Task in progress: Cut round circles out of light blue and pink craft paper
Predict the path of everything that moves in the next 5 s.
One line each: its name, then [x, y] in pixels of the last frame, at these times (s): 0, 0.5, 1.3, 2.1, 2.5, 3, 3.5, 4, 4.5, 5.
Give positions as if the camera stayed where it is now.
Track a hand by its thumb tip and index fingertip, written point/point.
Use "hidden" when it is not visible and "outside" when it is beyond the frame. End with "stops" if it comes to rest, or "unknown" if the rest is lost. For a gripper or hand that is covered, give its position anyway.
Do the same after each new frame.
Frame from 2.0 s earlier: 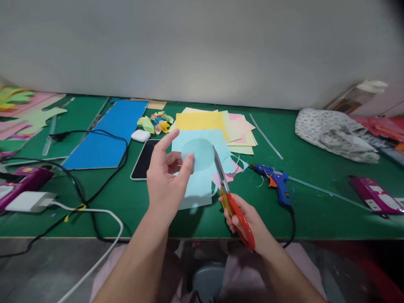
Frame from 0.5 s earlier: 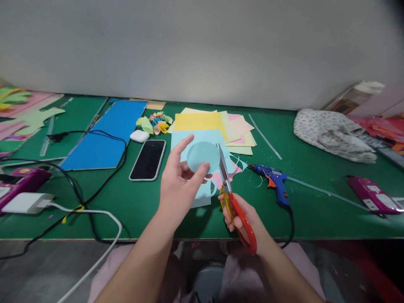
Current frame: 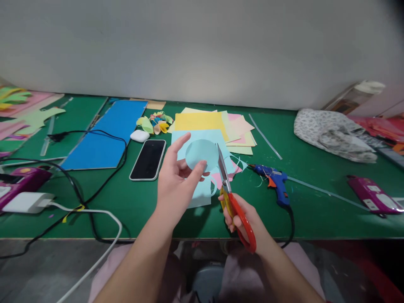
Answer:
left hand: [206, 162]/[188, 135] [203, 161]/[184, 134] [196, 157]/[177, 130] [202, 162]/[189, 136] [202, 162]/[188, 136] [202, 163]/[190, 137] [199, 161]/[186, 134] [195, 159]/[181, 133] [193, 157]/[178, 131] [194, 157]/[177, 130]

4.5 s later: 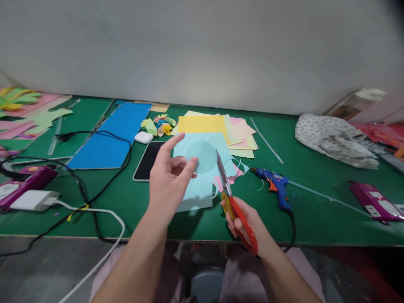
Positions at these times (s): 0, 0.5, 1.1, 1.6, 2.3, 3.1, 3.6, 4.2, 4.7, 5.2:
red and yellow handled scissors: [229, 197] [228, 197] [229, 197] [230, 197] [231, 198] [230, 198] [230, 197] [229, 197] [231, 197] [246, 189]
light blue paper circle: [201, 157] [200, 157] [203, 161] [204, 162] [206, 163] [204, 161] [203, 160] [202, 158] [206, 161] [222, 181]
left hand: [197, 159]/[183, 134] [198, 159]/[182, 133] [209, 170]/[194, 139] [210, 171]/[196, 140] [210, 172]/[198, 141] [208, 168]/[195, 139] [206, 166]/[193, 138] [202, 163]/[189, 137] [205, 167]/[195, 139] [220, 184]/[217, 160]
right hand: [233, 218]/[220, 205] [233, 217]/[221, 206] [235, 212]/[218, 202] [233, 210]/[217, 201] [236, 214]/[220, 204] [235, 216]/[220, 205] [233, 218]/[220, 206] [230, 217]/[220, 206] [234, 208]/[219, 201] [238, 203]/[233, 193]

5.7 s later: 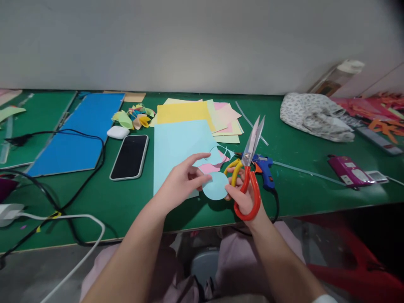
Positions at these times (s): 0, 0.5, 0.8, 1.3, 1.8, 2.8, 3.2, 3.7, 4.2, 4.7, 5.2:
red and yellow handled scissors: [247, 167] [253, 166] [250, 165] [247, 167] [234, 170] [230, 171] [231, 173] [236, 145] [217, 123] [220, 127] [220, 127]
light blue paper circle: [216, 185] [221, 177] [220, 173] [216, 178] [195, 162] [166, 166] [169, 164] stops
thin light blue paper ring: [197, 180] [197, 180] [197, 180] [197, 180] [197, 180] [197, 180] [197, 180] [197, 180] [197, 180] [202, 178] [208, 176]
left hand: [213, 175]/[211, 158] [225, 182]/[221, 164] [219, 173]/[217, 163] [216, 170]/[213, 157] [202, 161]/[188, 141] [157, 178]/[169, 162] [171, 172]/[166, 152] [179, 169]/[179, 156] [176, 192]/[176, 163] [177, 184]/[174, 163] [191, 184]/[189, 164]
right hand: [224, 184]/[227, 171] [228, 180]/[234, 169] [227, 181]/[232, 170] [224, 183]/[229, 172] [233, 185]/[221, 171] [223, 183]/[217, 174] [224, 185]/[217, 176] [225, 154]/[228, 147] [219, 123]/[221, 119] [194, 189]/[198, 171] [202, 166]/[210, 153]

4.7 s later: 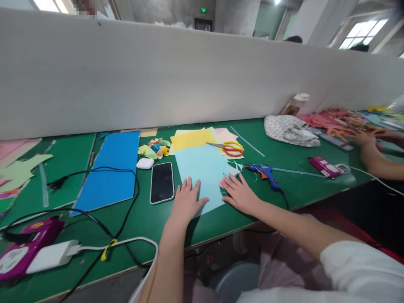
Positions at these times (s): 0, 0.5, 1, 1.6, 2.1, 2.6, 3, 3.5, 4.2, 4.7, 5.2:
light blue paper scrap with round hole: [232, 169] [231, 169] [238, 188] [238, 193] [235, 195] [241, 199] [238, 201] [247, 213] [257, 249] [254, 274] hidden
thin light blue paper ring: [222, 190] [227, 187] [233, 183] [237, 185] [233, 191] [235, 196] [235, 196] [238, 200] [236, 219] [236, 219] [235, 230]
left hand: [206, 197]/[198, 181] [217, 196]/[210, 180] [229, 197]/[223, 182] [249, 215]/[239, 195] [251, 220]/[239, 198] [254, 223]/[244, 199] [254, 221]/[243, 199] [250, 225]/[246, 207] [243, 234]/[250, 232] [238, 254]/[245, 248] [227, 230]/[225, 220]
right hand: [221, 199]/[219, 184] [221, 180]/[223, 168] [238, 188]/[240, 175] [240, 191]/[242, 180] [229, 182]/[232, 171] [243, 187]/[236, 177] [230, 178]/[228, 170] [246, 205]/[244, 192] [252, 201]/[253, 190] [254, 231]/[246, 220] [247, 240]/[239, 223]

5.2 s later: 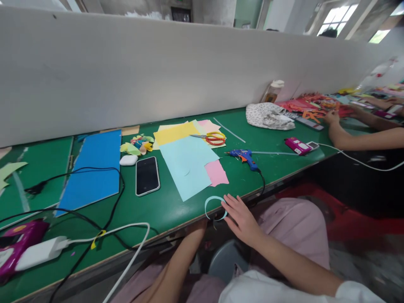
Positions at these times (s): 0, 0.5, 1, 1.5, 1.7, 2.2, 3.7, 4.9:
small pink paper square: [217, 173] [217, 173] [216, 170] [226, 190] [243, 173] [222, 188] [232, 196] hidden
thin light blue paper ring: [216, 208] [211, 196] [214, 207] [233, 248] [233, 248] hidden hidden hidden
left hand: [214, 212]/[212, 204] [205, 196]/[208, 192] [205, 187]/[201, 176] [207, 188]/[205, 179] [217, 196]/[217, 186] [244, 229]/[248, 220] [250, 231]/[248, 223] unknown
right hand: [228, 215]/[220, 201] [220, 208]/[215, 194] [208, 196]/[207, 180] [238, 201]/[229, 199] [261, 176]/[253, 172] [239, 192]/[231, 193] [247, 190]/[233, 193] [237, 215]/[231, 216]

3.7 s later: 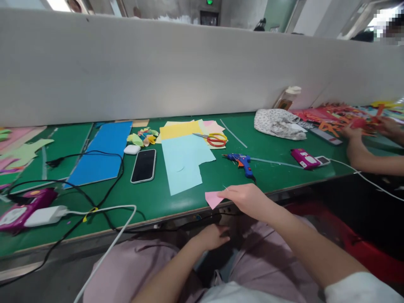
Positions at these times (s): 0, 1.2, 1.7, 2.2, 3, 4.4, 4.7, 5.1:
red and yellow handled scissors: [211, 138] [211, 138] [211, 138] [210, 138] [210, 120] [196, 151] stops
small pink paper square: [215, 199] hidden hidden [117, 109] [162, 108] [168, 132] stops
right hand: [232, 195]/[218, 196] [223, 219]/[218, 220] [222, 221]/[225, 226] [218, 136]/[216, 131] [205, 124]/[210, 112] [188, 148]/[183, 151] [187, 148]/[184, 145] [188, 148]/[183, 149]

